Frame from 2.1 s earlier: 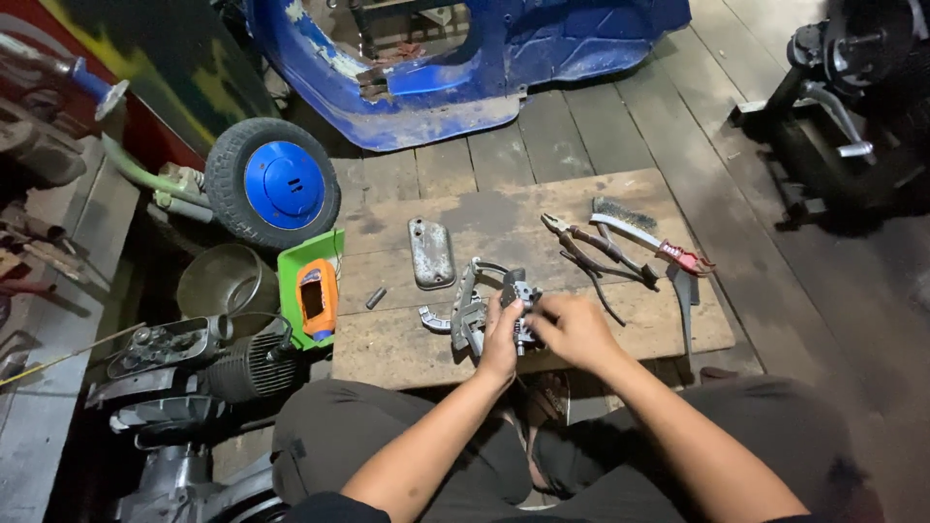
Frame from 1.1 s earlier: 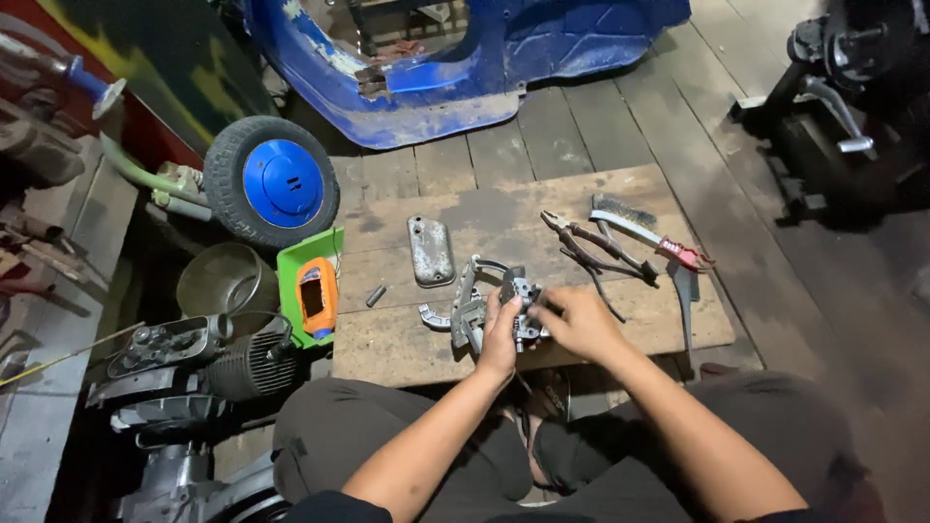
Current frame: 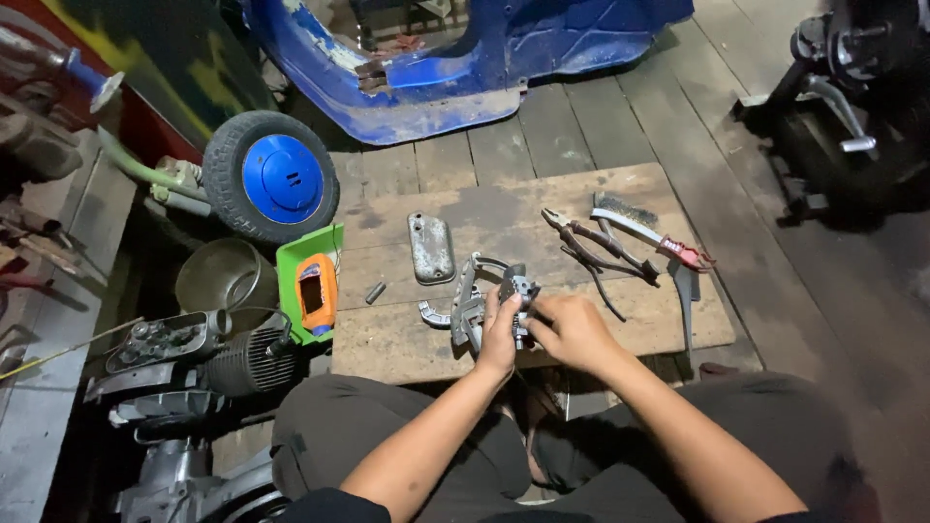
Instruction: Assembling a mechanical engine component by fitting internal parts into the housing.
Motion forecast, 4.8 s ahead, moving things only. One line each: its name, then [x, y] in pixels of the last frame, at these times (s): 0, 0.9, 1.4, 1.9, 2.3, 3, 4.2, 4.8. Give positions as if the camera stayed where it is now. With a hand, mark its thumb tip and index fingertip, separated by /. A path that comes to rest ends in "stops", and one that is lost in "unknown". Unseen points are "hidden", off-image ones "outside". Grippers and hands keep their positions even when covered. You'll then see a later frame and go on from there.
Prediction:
right hand: [529, 324]/[536, 318] [536, 312]/[549, 312] [538, 308]/[551, 314] [542, 305]/[557, 315] [532, 317]/[542, 317] stops

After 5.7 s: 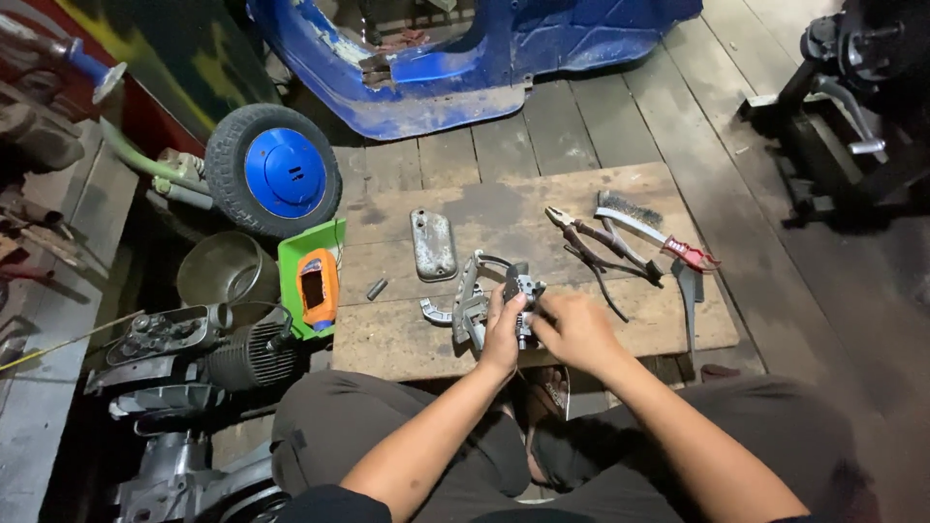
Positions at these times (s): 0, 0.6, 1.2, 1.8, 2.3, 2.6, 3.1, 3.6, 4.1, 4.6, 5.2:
small folded piece of sandpaper: hidden hidden hidden hidden hidden [539, 320] [539, 327] [538, 317] [542, 311] [548, 312] [565, 307]
left hand: [526, 295]/[522, 281] [527, 295]/[524, 281] [523, 333]/[513, 293] [527, 336]/[510, 300] [525, 339]/[510, 302] [529, 343]/[508, 303] [534, 347]/[508, 301] [535, 345]/[510, 298] [532, 346]/[517, 299] [535, 345]/[517, 297] [539, 343]/[511, 297]
right hand: [537, 311]/[549, 315] [535, 311]/[547, 313] [543, 314]/[550, 314] [532, 327]/[540, 325] [537, 347]/[543, 342] [539, 347]/[545, 343] [538, 345]/[546, 347] [538, 338]/[545, 334] [543, 332]/[552, 327] [549, 325]/[558, 322] [562, 310]/[560, 313]

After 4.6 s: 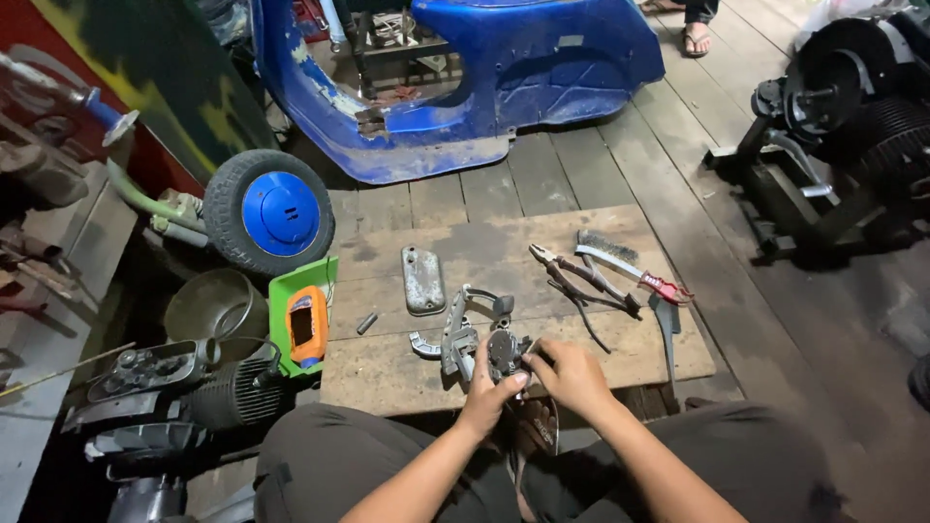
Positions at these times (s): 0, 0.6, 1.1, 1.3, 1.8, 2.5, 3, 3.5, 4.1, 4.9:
grey metal gear selector housing: [506, 353] [504, 353] [481, 325] [471, 308] [519, 318] [508, 328] [513, 348] [505, 343] [507, 342] [513, 357]
small folded piece of sandpaper: [530, 347] [547, 342] [554, 333] [559, 331] [557, 334] hidden hidden hidden hidden hidden
left hand: [518, 379]/[501, 333] [523, 377]/[496, 333] [509, 345]/[465, 302] [509, 329]/[447, 274] [551, 344]/[500, 266] [511, 338]/[492, 315] [493, 335]/[505, 328] [484, 319]/[496, 332] [488, 321]/[487, 330] [507, 331]/[501, 330]
right hand: [532, 360]/[541, 357] [544, 345]/[542, 348] [558, 334]/[554, 327] [564, 332]/[564, 325] [563, 338]/[565, 331] [531, 321]/[538, 310] [522, 365]/[506, 323] [517, 355]/[508, 322] [510, 360]/[519, 318] [522, 377]/[510, 335]

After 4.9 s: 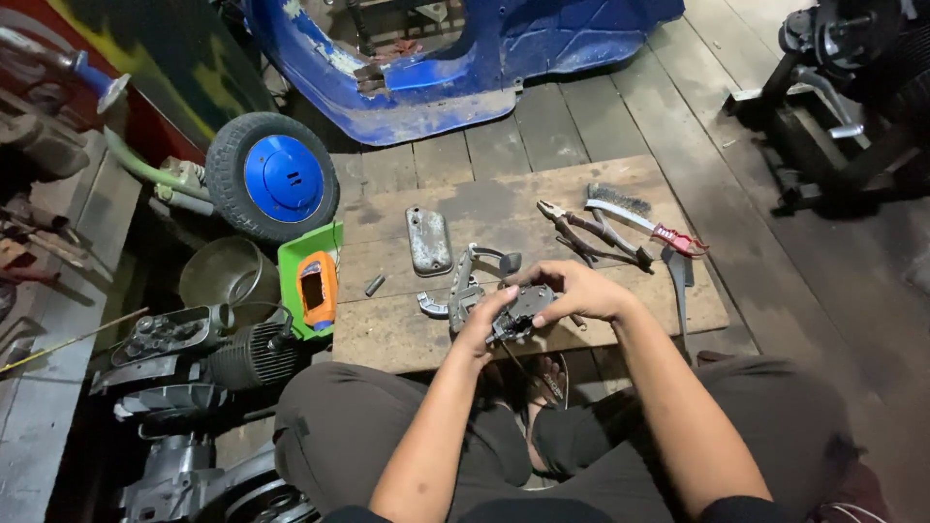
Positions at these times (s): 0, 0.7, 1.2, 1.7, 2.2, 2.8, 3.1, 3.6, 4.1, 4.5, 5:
grey metal gear selector housing: [522, 309] [525, 287] [550, 205] [547, 200] [536, 215] [500, 244] [496, 245] [525, 244] [525, 257] stops
left hand: [514, 284]/[510, 285] [495, 267]/[512, 278] [547, 233]/[519, 170] [543, 230]/[496, 145] [537, 247]/[517, 165] [469, 221]/[504, 230] [466, 230]/[497, 229] [524, 259]/[520, 234] [504, 228]/[527, 241] [518, 237]/[532, 247] [516, 241]/[530, 255]
right hand: [530, 328]/[517, 288] [532, 303]/[534, 260] [548, 238]/[550, 163] [550, 216]/[569, 153] [545, 235]/[562, 146] [500, 268]/[516, 204] [490, 275]/[506, 208] [507, 276]/[523, 221] [526, 272]/[534, 217] [523, 279]/[529, 237] [526, 284]/[535, 213]

